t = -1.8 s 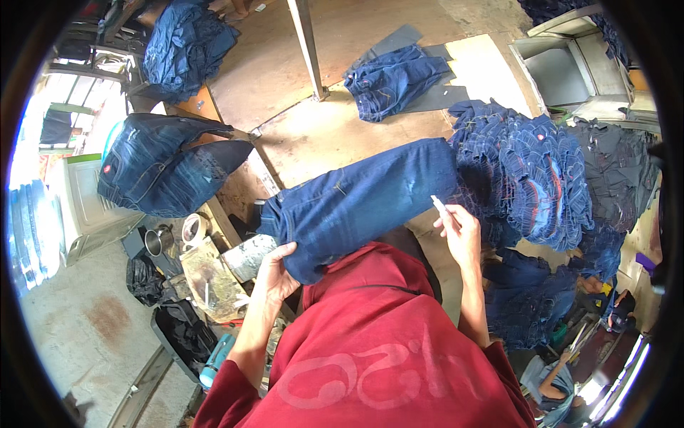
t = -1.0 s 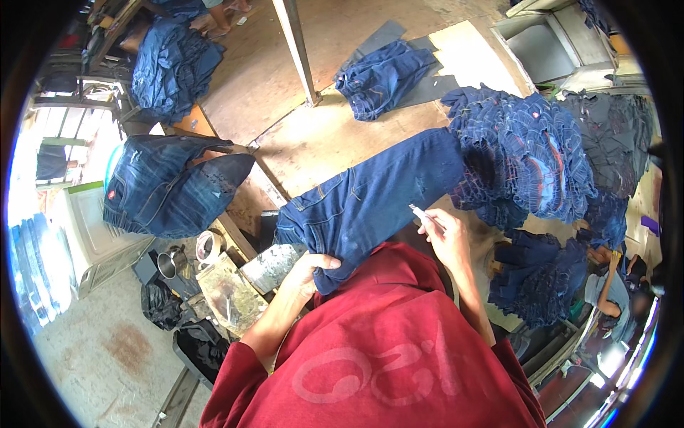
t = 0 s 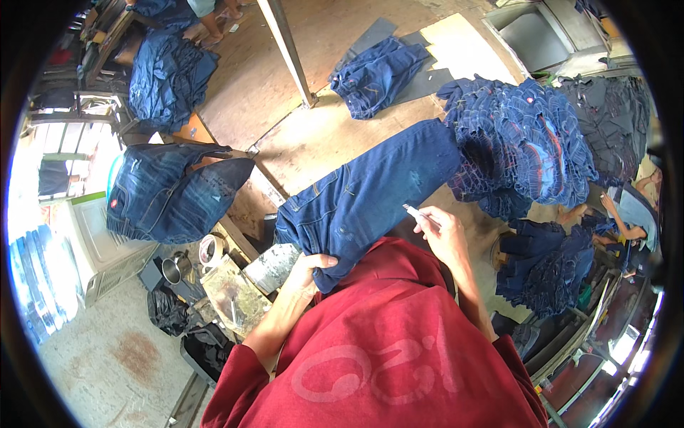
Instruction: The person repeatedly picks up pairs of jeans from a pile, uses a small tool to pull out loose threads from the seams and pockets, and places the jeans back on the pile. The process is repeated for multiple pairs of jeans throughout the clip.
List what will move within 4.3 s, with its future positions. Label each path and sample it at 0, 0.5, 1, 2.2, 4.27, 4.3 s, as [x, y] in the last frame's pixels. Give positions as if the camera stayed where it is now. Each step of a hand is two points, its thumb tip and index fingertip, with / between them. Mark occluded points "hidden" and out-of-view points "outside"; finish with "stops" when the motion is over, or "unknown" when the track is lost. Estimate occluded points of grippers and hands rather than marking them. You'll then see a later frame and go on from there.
dark blue jeans: [363, 199] [362, 199] [363, 202] [361, 196] [349, 199] [347, 196]
small white hand tool: [413, 213] [411, 215] [408, 214] [360, 235] [350, 213] [352, 200]
right hand: [419, 216]/[417, 217] [417, 217]/[416, 219] [415, 216]/[414, 216] [363, 229]/[376, 232] [361, 212]/[364, 203] [365, 202]/[368, 194]

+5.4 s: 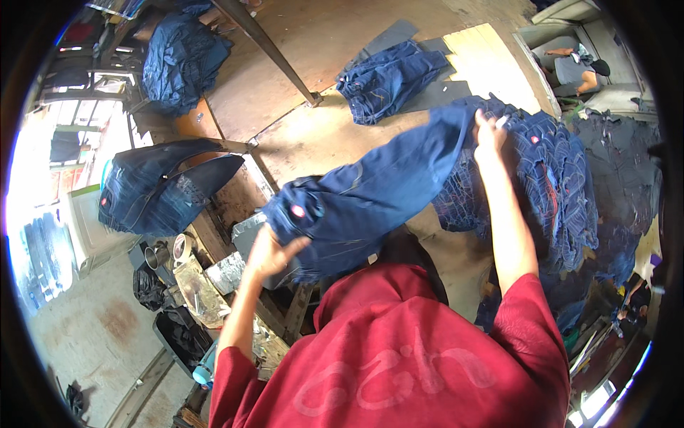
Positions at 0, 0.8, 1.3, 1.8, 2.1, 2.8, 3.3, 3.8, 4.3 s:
dark blue jeans: [358, 198] [343, 200] [316, 223] [326, 223] [322, 212] stops
small white hand tool: [500, 122] [318, 253] [329, 256] [336, 233] [328, 223] [340, 239] [326, 215] [329, 219] [338, 229]
left hand: [307, 243]/[303, 221] [265, 207]/[278, 195] [262, 282]/[260, 276] [348, 171]/[329, 186] [346, 156]/[327, 166] stops
right hand: [472, 111]/[476, 122] [325, 264]/[325, 251] [330, 264]/[336, 261] [343, 243]/[338, 230] [334, 230]/[329, 225] [342, 243]/[338, 233] [332, 223]/[328, 219] [337, 228]/[333, 224] [345, 238]/[339, 230]

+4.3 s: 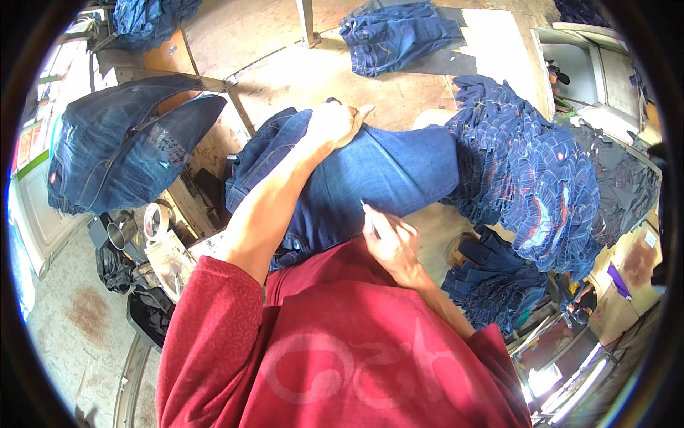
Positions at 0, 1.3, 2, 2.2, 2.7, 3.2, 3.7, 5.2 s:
dark blue jeans: [344, 182] [343, 182] [342, 184] [344, 183] [323, 190] [323, 190] [323, 190] [337, 180]
small white hand tool: [364, 205] [366, 206] [371, 207] [370, 205] [398, 197] [396, 191] [410, 186] [380, 199]
left hand: [371, 112]/[347, 121] [370, 112]/[345, 123] [373, 112]/[352, 126] [373, 113]/[352, 128] [283, 79]/[270, 81] [139, 105]/[141, 92] [145, 94]/[159, 81] [328, 220]/[323, 218]
right hand: [370, 217]/[366, 208] [370, 216]/[367, 206] [374, 216]/[369, 206] [374, 215]/[369, 206] [398, 201]/[399, 194] [396, 194]/[396, 188] [402, 189]/[405, 181] [376, 187]/[381, 187]

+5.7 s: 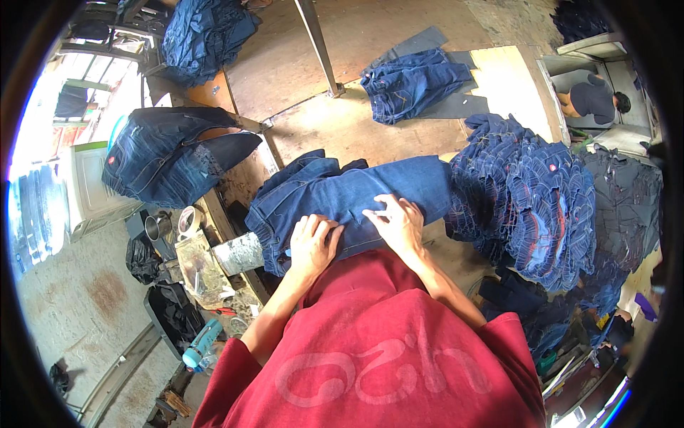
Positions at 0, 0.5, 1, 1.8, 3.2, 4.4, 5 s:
dark blue jeans: [342, 201] [341, 213] [312, 207] [316, 192] [342, 201] stops
small white hand tool: [377, 214] [393, 202] [330, 145] [384, 134] [361, 214] [380, 202] [387, 213]
left hand: [341, 230]/[336, 227] [305, 159]/[290, 157] [251, 127]/[268, 125] [287, 91]/[290, 94] [343, 230]/[336, 224] [336, 228]/[331, 227] [360, 238]/[359, 230]
right hand: [370, 210]/[379, 201] [381, 200]/[382, 192] [326, 109]/[320, 129] [345, 136]/[368, 147] [357, 218]/[356, 214] [364, 211]/[369, 212] [373, 214]/[390, 224]

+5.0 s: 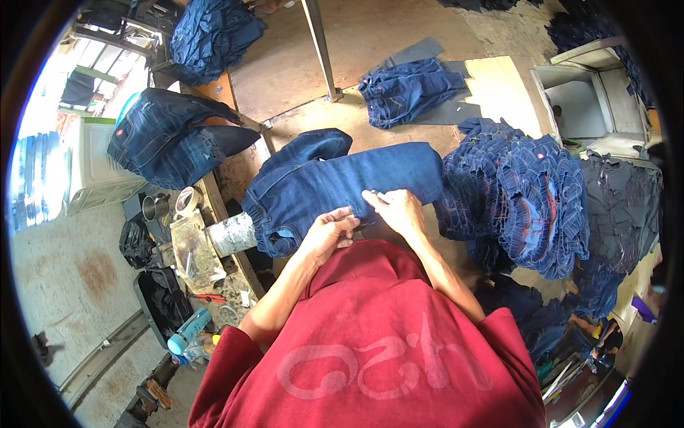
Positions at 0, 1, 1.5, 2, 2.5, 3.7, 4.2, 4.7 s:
dark blue jeans: [333, 187] [334, 190] [334, 186] [334, 187] [330, 201] [344, 191] [404, 70] [410, 92]
small white hand tool: [381, 197] [378, 203] [380, 195] [366, 204] [457, 188] [469, 226] [591, 234] [572, 207]
left hand: [354, 220]/[353, 213] [355, 217]/[353, 223] [339, 234]/[344, 198] [335, 236]/[342, 199] [264, 213]/[240, 213] [360, 141]/[363, 141] [466, 32]/[473, 38] [356, 71]/[356, 73]
right hand: [366, 197]/[383, 209] [370, 201]/[382, 214] [379, 201]/[386, 206] [367, 204]/[379, 212] [450, 177]/[453, 191] [463, 217]/[460, 219] [581, 237]/[593, 225] [567, 228]/[575, 211]

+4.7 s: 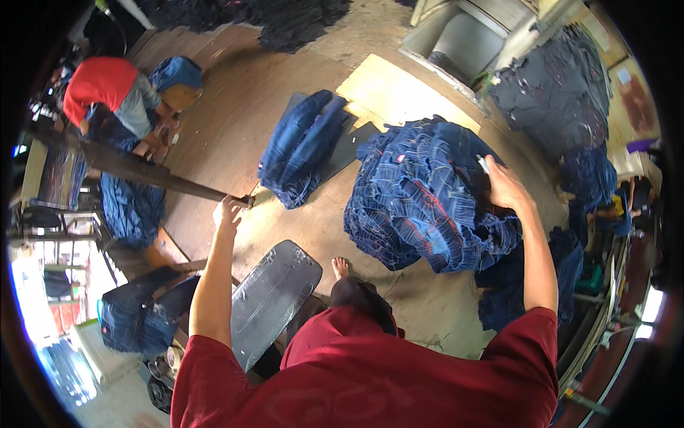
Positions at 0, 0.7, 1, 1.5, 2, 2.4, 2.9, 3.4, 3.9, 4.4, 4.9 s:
small white hand tool: [484, 165] [358, 58] [335, 271] [261, 364] [318, 223] [316, 210] [237, 321] [234, 320] [235, 316] [235, 318] [239, 320]
dark blue jeans: [427, 160] [321, 87] [307, 223] [278, 302] [291, 297] [296, 302] [299, 302] stops
left hand: [225, 197]/[229, 195] [278, 103]/[331, 103] [262, 231]/[273, 221] [212, 326]/[218, 321] [230, 331]/[222, 329] [242, 313]/[233, 306] [241, 316]/[237, 298] [237, 312]/[235, 301] stops
right hand: [493, 190]/[490, 166] [341, 90]/[363, 70] [333, 284]/[335, 268] [267, 379]/[265, 361] [309, 232]/[314, 215] [310, 216]/[321, 211] [245, 329]/[237, 322] stops

